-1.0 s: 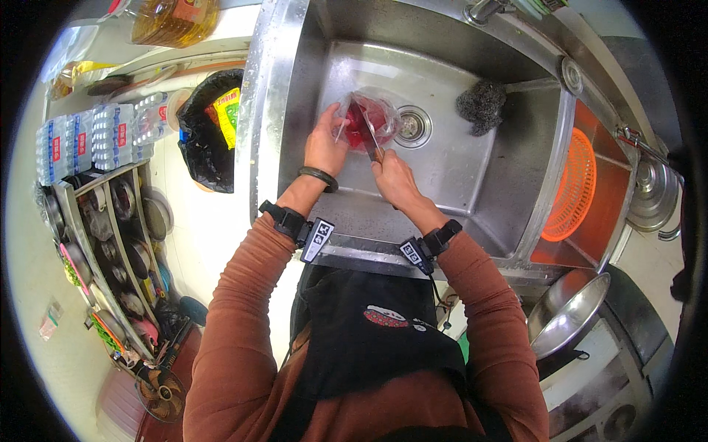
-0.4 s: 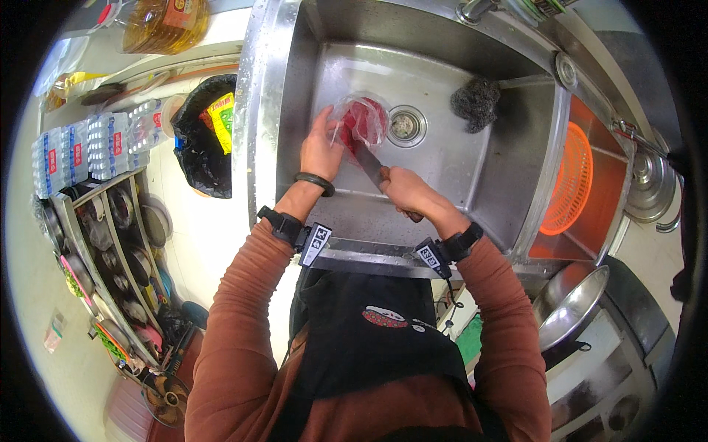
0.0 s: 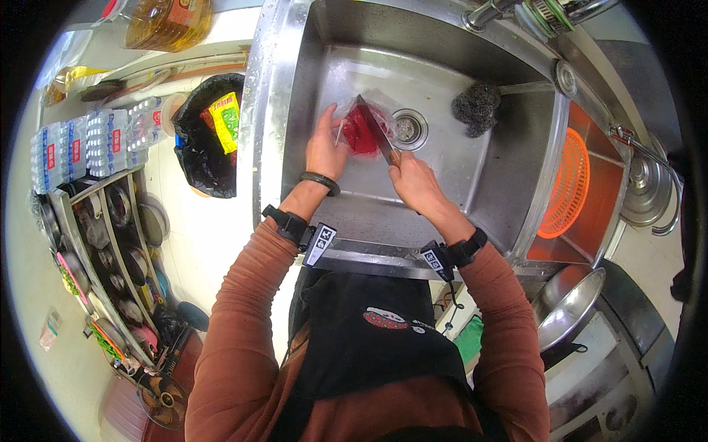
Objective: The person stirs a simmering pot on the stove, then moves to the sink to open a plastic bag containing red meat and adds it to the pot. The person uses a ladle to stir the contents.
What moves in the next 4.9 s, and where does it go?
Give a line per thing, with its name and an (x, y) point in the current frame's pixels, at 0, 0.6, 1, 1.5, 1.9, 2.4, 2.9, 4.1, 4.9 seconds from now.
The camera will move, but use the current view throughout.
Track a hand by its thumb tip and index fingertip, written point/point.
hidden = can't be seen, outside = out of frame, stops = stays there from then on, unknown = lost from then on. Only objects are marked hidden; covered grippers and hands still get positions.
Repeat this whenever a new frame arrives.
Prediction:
clear plastic bag of red meat: (363, 127) (364, 130) (366, 128) (367, 130) (368, 126) (370, 132) (370, 136) (380, 129) (370, 131)
wooden-handled kitchen knife: (382, 139) (378, 159) (386, 174) (399, 153) (391, 143) (395, 164) (408, 174) (414, 144) (403, 152)
right hand: (392, 168)/(402, 165) (387, 177)/(392, 178) (398, 186)/(403, 190) (400, 177)/(412, 175) (392, 163)/(403, 163) (406, 182)/(404, 182) (423, 191)/(422, 191) (436, 159)/(434, 157) (439, 181)/(434, 166)

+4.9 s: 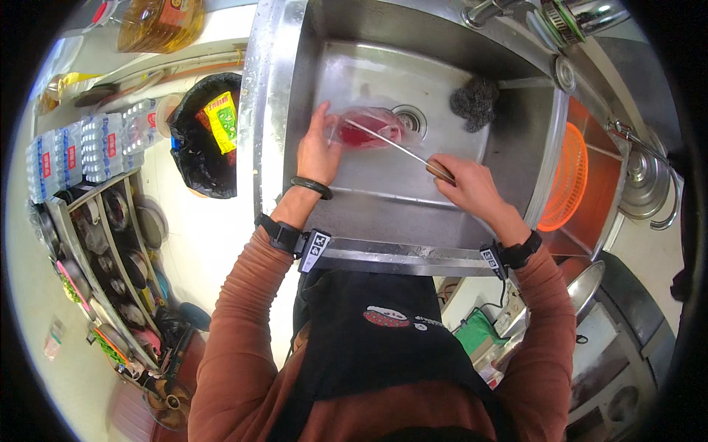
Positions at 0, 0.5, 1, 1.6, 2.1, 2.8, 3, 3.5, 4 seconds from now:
clear plastic bag of red meat: (370, 129) (372, 126) (372, 128) (461, 173) (563, 391) (559, 388) (558, 382) (558, 368) (561, 369)
wooden-handled kitchen knife: (403, 149) (455, 138) (450, 133) (450, 133) (450, 133) hidden hidden hidden hidden
left hand: (331, 143)/(325, 104) (338, 144)/(333, 105) (343, 148)/(341, 109) (435, 198)/(470, 149) (558, 393)/(592, 384) (564, 363)/(561, 360) (569, 368)/(569, 363) (577, 373)/(578, 369) (575, 390)/(575, 384)
right hand: (440, 178)/(435, 163) (461, 172)/(468, 154) (400, 125)/(414, 121) (482, 209)/(471, 207) (568, 384)/(562, 384) (568, 407)/(567, 406) (559, 399)/(559, 397) (550, 368)/(548, 365) (555, 359)/(554, 356)

